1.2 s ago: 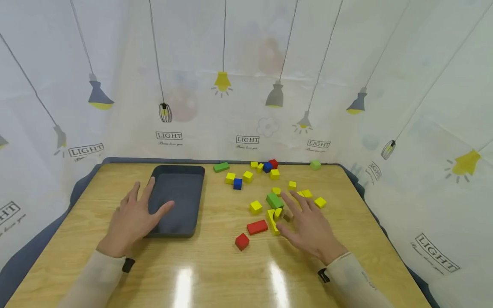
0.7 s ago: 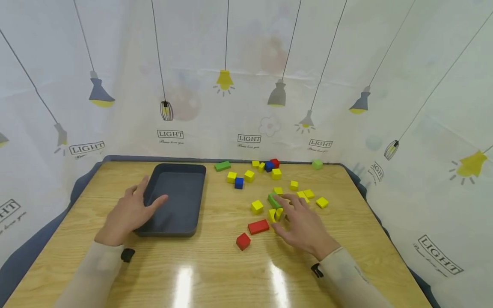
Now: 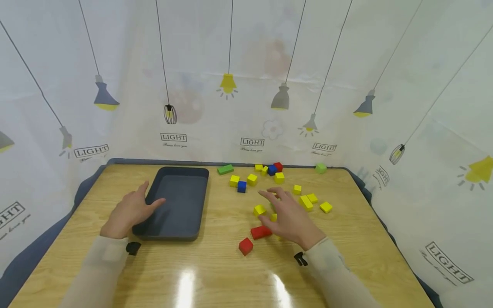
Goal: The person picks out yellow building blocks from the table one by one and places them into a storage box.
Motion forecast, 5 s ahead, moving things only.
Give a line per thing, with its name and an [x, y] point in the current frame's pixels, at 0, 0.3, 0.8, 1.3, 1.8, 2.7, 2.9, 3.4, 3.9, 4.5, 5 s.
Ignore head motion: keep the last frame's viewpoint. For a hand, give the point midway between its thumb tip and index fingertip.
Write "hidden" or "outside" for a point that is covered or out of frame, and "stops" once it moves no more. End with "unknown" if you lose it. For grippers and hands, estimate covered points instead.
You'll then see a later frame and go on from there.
yellow cube block: [260, 210] [260, 210] [260, 210] [257, 210] [254, 211] [215, 204] [196, 207] [188, 216] [179, 224] stops
left hand: [160, 189] [157, 192] [153, 193] stops
right hand: [259, 202] [254, 202] [255, 204] [252, 209] [252, 211] [215, 204] [198, 208] [176, 221] [188, 210] [221, 183] [229, 181]

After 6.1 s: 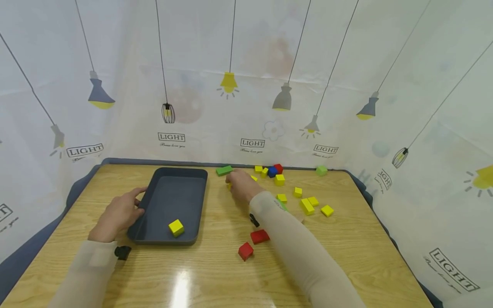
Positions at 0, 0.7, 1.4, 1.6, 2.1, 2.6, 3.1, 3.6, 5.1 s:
yellow cube block: [229, 185] [217, 181] [176, 204] [167, 215] [163, 220] stops
right hand: [230, 185] [218, 180] [179, 201] [170, 211] [167, 215] [192, 196] [228, 185] [245, 182] [248, 185]

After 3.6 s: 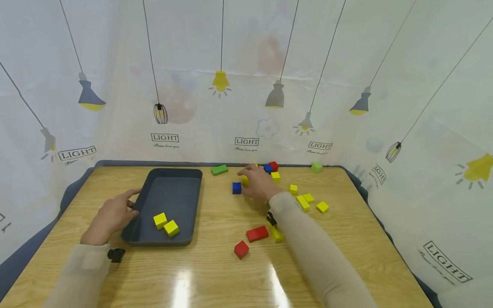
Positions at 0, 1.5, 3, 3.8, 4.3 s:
yellow cube block: [245, 181] [245, 183] [189, 199] [174, 216] [174, 216]
right hand: [241, 181] [244, 184] [191, 198] [191, 204] [216, 205]

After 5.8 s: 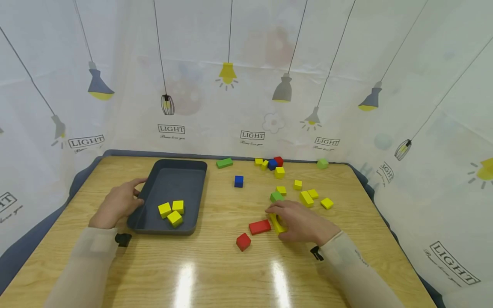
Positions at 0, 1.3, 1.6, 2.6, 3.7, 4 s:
yellow arch block: [277, 222] [265, 215] [249, 210] [188, 209] [192, 210] [192, 210]
right hand: [272, 221] [260, 211] [246, 207] [187, 204] [219, 198] [246, 201]

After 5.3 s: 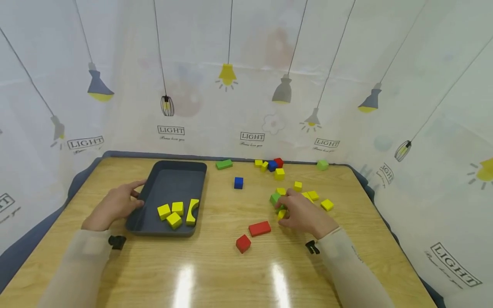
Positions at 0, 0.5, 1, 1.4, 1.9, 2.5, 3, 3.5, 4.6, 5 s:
yellow half-round block: [282, 214] [280, 216] [279, 216] [274, 214] [246, 209] [202, 214] [187, 221] [178, 227] stops
right hand: [276, 214] [277, 216] [275, 215] [271, 212] [244, 210] [201, 216] [186, 220] [185, 221] [245, 194] [278, 190]

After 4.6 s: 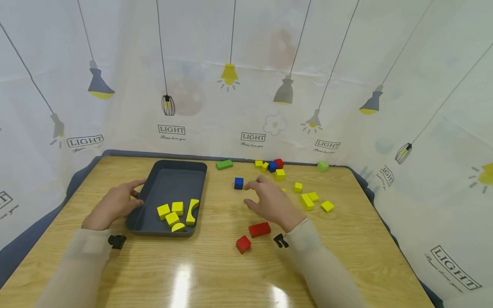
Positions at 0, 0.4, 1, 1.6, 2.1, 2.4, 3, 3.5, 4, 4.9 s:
yellow rectangular block: [307, 201] [307, 201] [307, 201] [303, 199] [300, 199] [300, 197] [277, 188] [249, 181] [219, 178] [184, 191]
right hand: [245, 195] [278, 191] [296, 195] [299, 198] [297, 198] [295, 196] [273, 187] [246, 181] [220, 179] [187, 189]

